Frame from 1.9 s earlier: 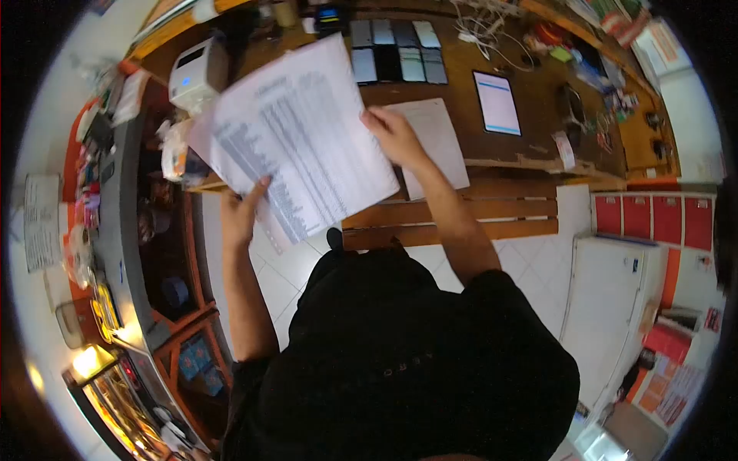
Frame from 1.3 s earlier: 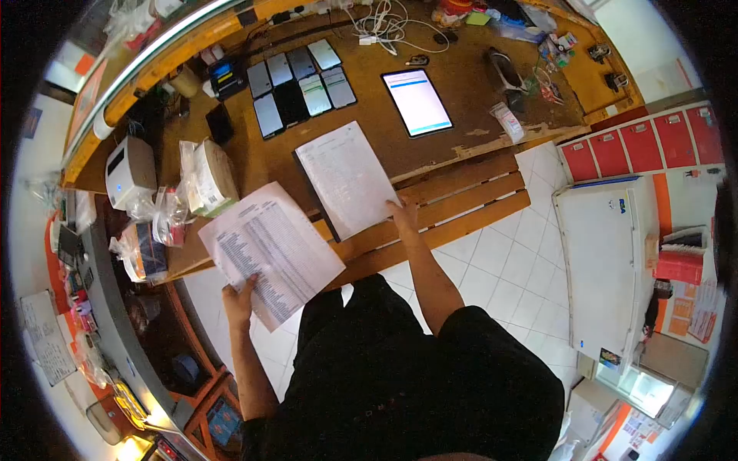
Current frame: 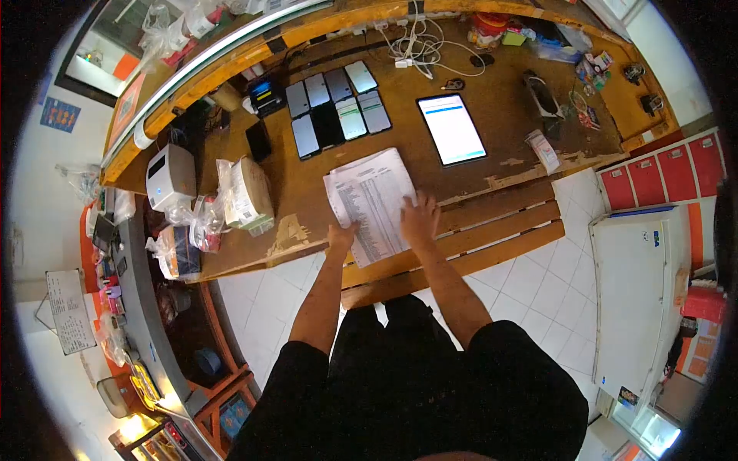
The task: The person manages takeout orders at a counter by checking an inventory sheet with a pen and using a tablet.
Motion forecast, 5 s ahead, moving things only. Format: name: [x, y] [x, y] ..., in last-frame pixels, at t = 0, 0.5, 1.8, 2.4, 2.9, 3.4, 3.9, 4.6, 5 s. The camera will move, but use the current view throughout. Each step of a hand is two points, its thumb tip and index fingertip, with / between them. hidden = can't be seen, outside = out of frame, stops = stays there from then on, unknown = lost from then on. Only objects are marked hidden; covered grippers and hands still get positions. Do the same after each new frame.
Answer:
white and pink inventory sheets: [371, 205] [369, 207] [373, 221] [374, 222] [370, 201] [266, 204] [212, 346] [243, 394] [176, 357]
left hand: [356, 225]/[345, 222] [348, 221]/[333, 220] [342, 236]/[335, 234] [330, 194]/[325, 197] [321, 175]/[318, 178] [291, 257]/[291, 250] [189, 313]/[186, 313] [230, 382]/[226, 376] [169, 340]/[174, 333]
right hand: [405, 210]/[407, 198] [412, 210]/[414, 199] [414, 220]/[417, 222] [414, 222]/[418, 222] [411, 194]/[416, 191] [330, 242]/[328, 206] [200, 327]/[196, 313] [247, 377]/[245, 379] [161, 337]/[159, 336]

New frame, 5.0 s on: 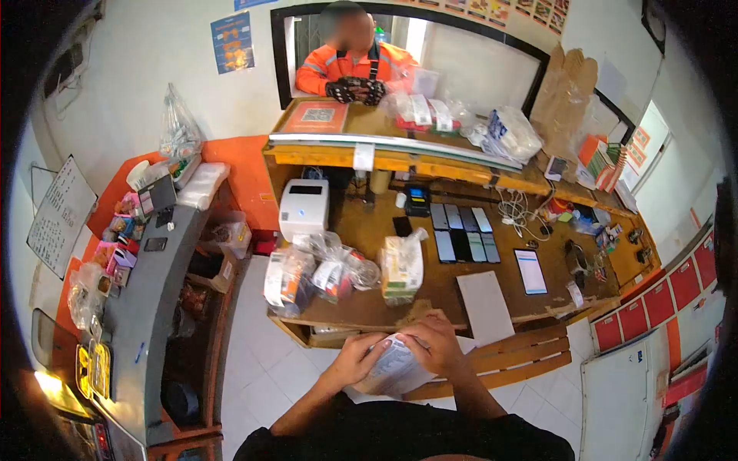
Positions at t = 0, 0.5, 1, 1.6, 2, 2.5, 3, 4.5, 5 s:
white and pink inventory sheets: [395, 366] [304, 299] [334, 202] [329, 190] [336, 185] [350, 168] [316, 177] [420, 288] [548, 449]
clear takeout bag with red box: [408, 111] [408, 111] [408, 111] [408, 111] [408, 111] [405, 104] [393, 89] [367, 108] [367, 108]
left hand: [389, 347]/[391, 342] [299, 282]/[304, 276] [334, 219]/[335, 211] [296, 170]/[288, 177] [311, 169]/[301, 169] [325, 153]/[314, 157] [287, 178]/[288, 174] [437, 226]/[433, 232] [564, 417]/[567, 415]
right hand: [404, 337]/[405, 334] [316, 279]/[317, 271] [357, 205]/[359, 200] [384, 179]/[379, 178] [406, 113]/[413, 104] [406, 113]/[414, 102] [400, 80]/[402, 79] [467, 295]/[468, 300] outside

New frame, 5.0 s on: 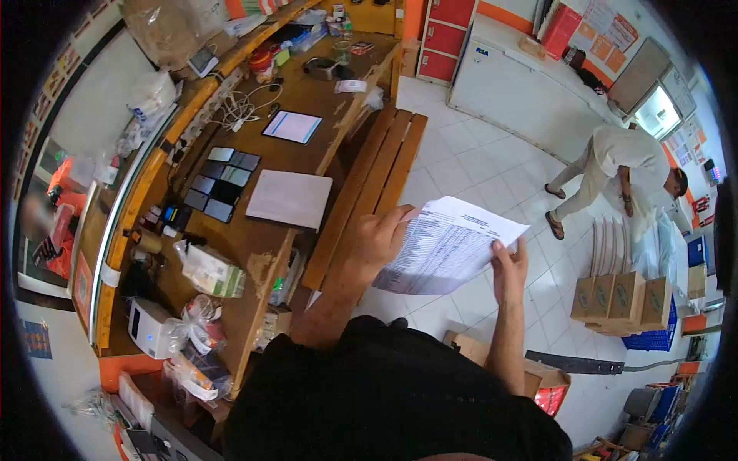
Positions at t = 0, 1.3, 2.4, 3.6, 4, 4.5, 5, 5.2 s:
white and pink inventory sheets: [447, 247] [392, 64] [422, 67] [431, 188] [386, 202] [367, 211] [368, 221] [368, 221]
blue pen: hidden hidden [378, 34] [294, 141] [287, 182] [257, 164] [262, 172] [266, 157]
left hand: [407, 216]/[409, 210] [393, 68]/[393, 64] [424, 68]/[419, 68] [446, 204]/[437, 200] [397, 216]/[388, 214] [376, 225]/[369, 222] [379, 235]/[371, 233] [380, 236]/[373, 234]
right hand: [499, 242]/[506, 228] [385, 38]/[385, 36] [377, 35]/[378, 34] [281, 150]/[281, 155] [280, 181]/[271, 173] [246, 164]/[248, 174] [253, 175]/[256, 179] [254, 161]/[256, 170]

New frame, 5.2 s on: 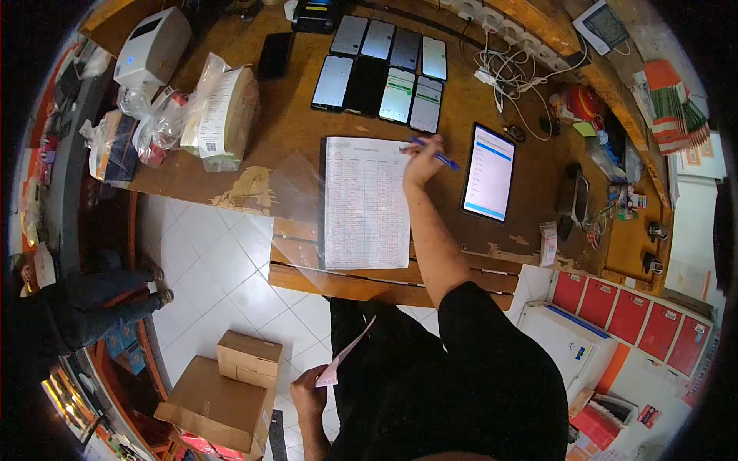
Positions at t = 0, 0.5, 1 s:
white and pink inventory sheets: [343, 355] [328, 371] [320, 386]
blue pen: [436, 154] [301, 273] [381, 233]
left hand: [323, 376]/[325, 368] [311, 394]/[310, 387] [303, 406]/[303, 399]
right hand: [426, 135]/[413, 137] [297, 288]/[289, 263] [357, 228]/[370, 223]

